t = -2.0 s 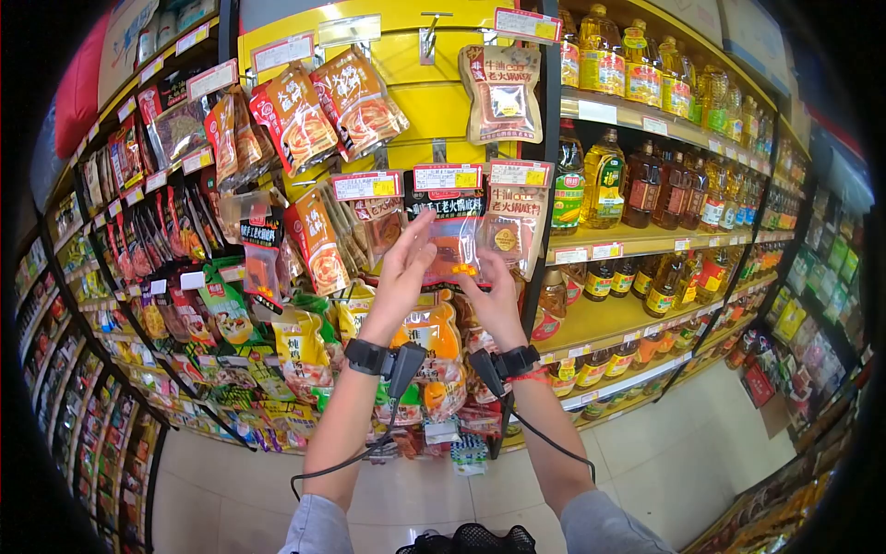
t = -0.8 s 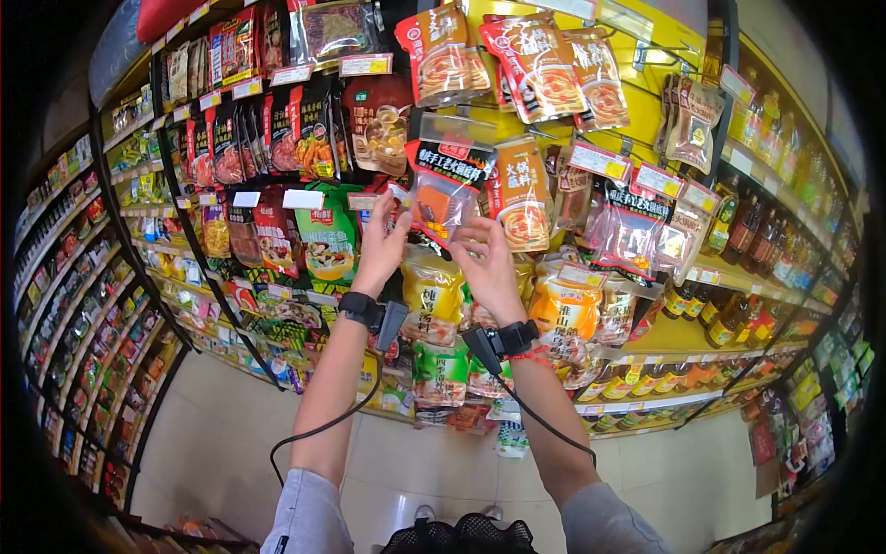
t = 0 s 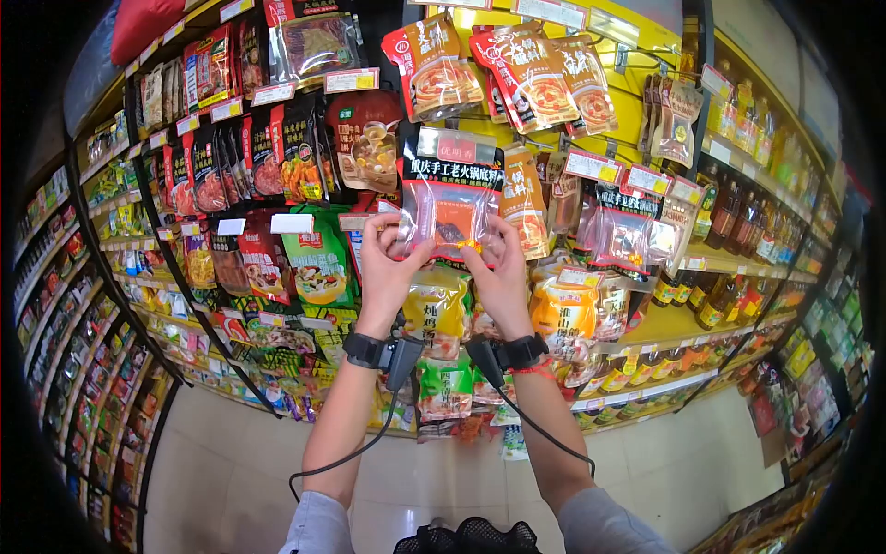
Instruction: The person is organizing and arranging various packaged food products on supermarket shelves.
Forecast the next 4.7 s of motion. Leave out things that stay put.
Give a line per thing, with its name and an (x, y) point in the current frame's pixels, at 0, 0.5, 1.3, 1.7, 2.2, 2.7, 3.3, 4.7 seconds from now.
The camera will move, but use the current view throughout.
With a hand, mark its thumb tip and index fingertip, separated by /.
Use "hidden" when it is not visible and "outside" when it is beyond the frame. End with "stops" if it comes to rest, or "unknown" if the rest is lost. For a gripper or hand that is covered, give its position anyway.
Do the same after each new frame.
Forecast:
black-topped clear hot pot base packet: (450, 201) (493, 237) (643, 241) (644, 244) (647, 228) (647, 218) (644, 217) (624, 227)
left hand: (428, 240)/(402, 216) (470, 282)/(442, 244) (622, 276)/(608, 241) (629, 207)/(618, 189) (639, 177)/(637, 158) (645, 189)/(646, 157) (644, 199)/(649, 163) outside
right hand: (464, 249)/(485, 217) (502, 284)/(523, 252) (648, 277)/(661, 255) (648, 278)/(659, 254) (653, 265)/(663, 240) (655, 247)/(662, 224) (659, 245)/(667, 223) (604, 527)/(598, 530)

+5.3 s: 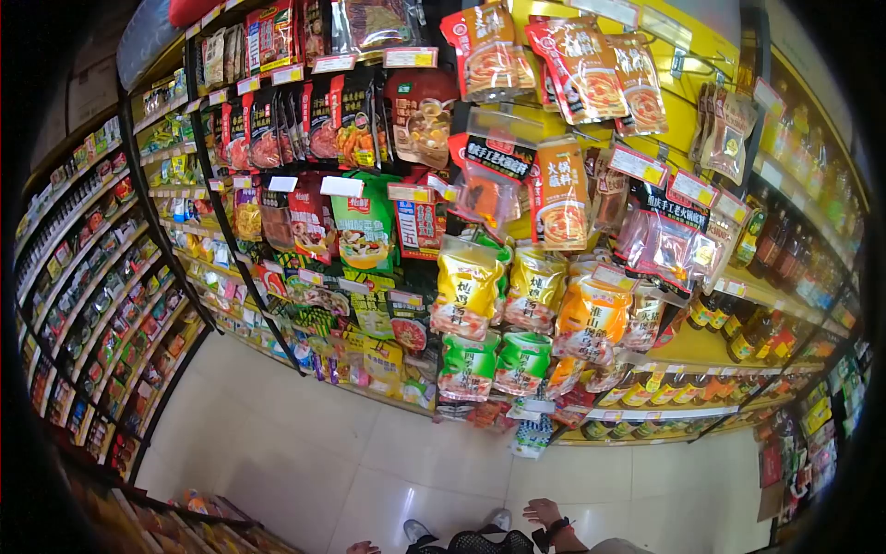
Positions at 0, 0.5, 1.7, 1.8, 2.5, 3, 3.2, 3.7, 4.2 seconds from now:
black-topped clear hot pot base packet: (489, 181) (489, 181) (485, 169) (484, 164) (508, 300) (580, 306) (610, 303) (685, 284) (675, 266)
left hand: (365, 540)/(372, 540) (367, 428)/(371, 430) (454, 178)/(448, 154) (452, 181)/(445, 155) (487, 326)/(479, 277) (560, 332)/(554, 278) (589, 330)/(582, 276) (665, 210)/(668, 196) (680, 196)/(678, 180)
right hand: (530, 499)/(529, 499) (500, 426)/(501, 418) (486, 199)/(512, 176) (484, 198)/(510, 174) (511, 334)/(535, 308) (580, 347)/(606, 319) (613, 346)/(637, 316) (691, 326)/(707, 299) (694, 300)/(703, 273)

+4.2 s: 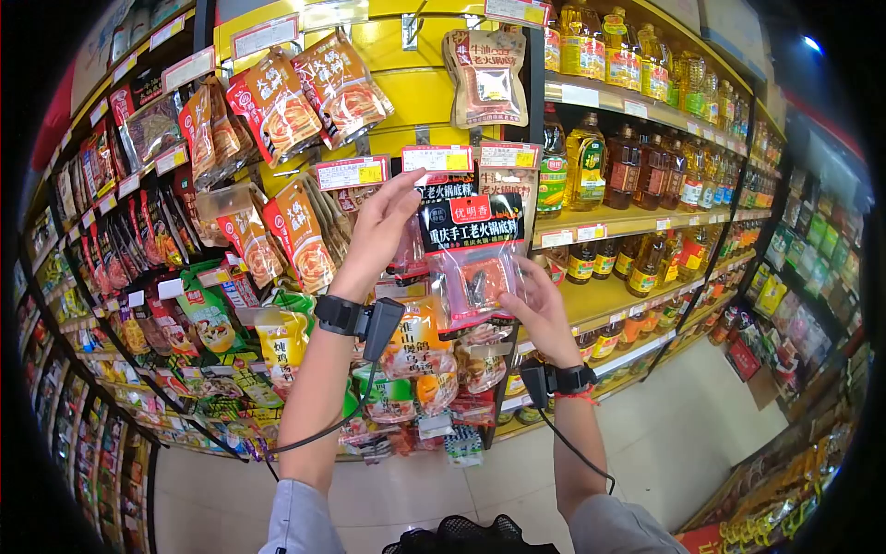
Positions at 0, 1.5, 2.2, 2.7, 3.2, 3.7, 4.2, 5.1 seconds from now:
black-topped clear hot pot base packet: (473, 259) (442, 224) stops
orange and red dipping sauce pouch: (300, 235) (300, 235) (300, 235) (300, 235) (300, 235) (300, 235) (297, 236) (275, 245)
left hand: (418, 187)/(424, 167) (426, 235)/(429, 201) (372, 484)/(372, 480) outside (308, 541)/(312, 542) (317, 515)/(321, 516) (305, 293)/(307, 271) (293, 293)/(279, 273)
right hand: (504, 293)/(512, 253) (461, 248)/(471, 227) (525, 444)/(522, 446) (526, 543)/(523, 546) (470, 540)/(468, 541) (469, 518)/(467, 520) (335, 278)/(351, 257) (310, 272)/(320, 263)

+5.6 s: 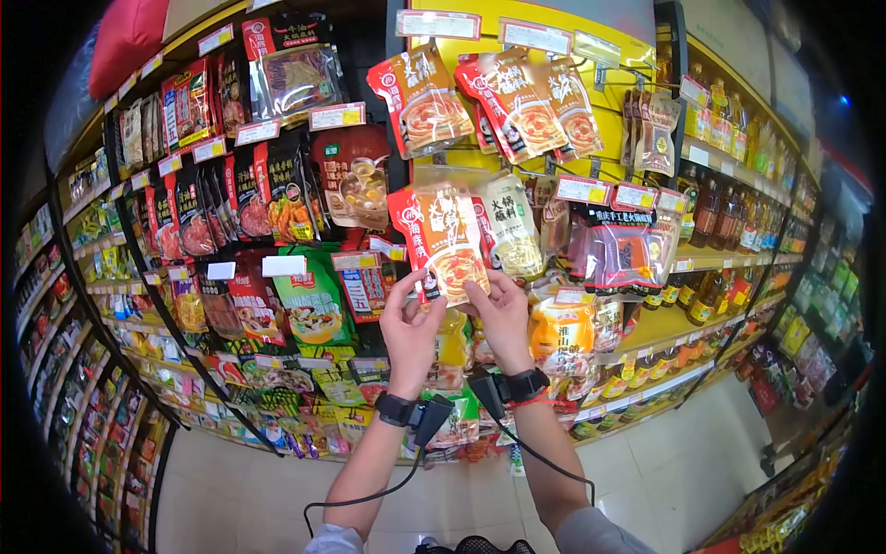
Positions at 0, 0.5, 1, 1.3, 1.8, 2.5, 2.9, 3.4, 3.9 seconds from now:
cream and red dipping sauce pouch: (509, 227) (509, 227) (509, 227) (509, 227) (509, 227) (511, 229) (522, 236) (516, 244) (450, 236)
left hand: (443, 298)/(426, 267) (429, 288)/(413, 256) (427, 286)/(413, 254) (433, 286)/(423, 260) (470, 314)/(474, 307) (507, 291)/(503, 276) (524, 287)/(514, 266) (507, 296)/(495, 270) (433, 278)/(424, 251)
right hand: (470, 279)/(472, 269) (460, 272)/(462, 266) (454, 270)/(457, 262) (454, 285)/(460, 272) (542, 278)/(554, 265) (525, 267)/(533, 255) (543, 263)/(546, 247) (537, 280)/(539, 260) (475, 269)/(477, 250)

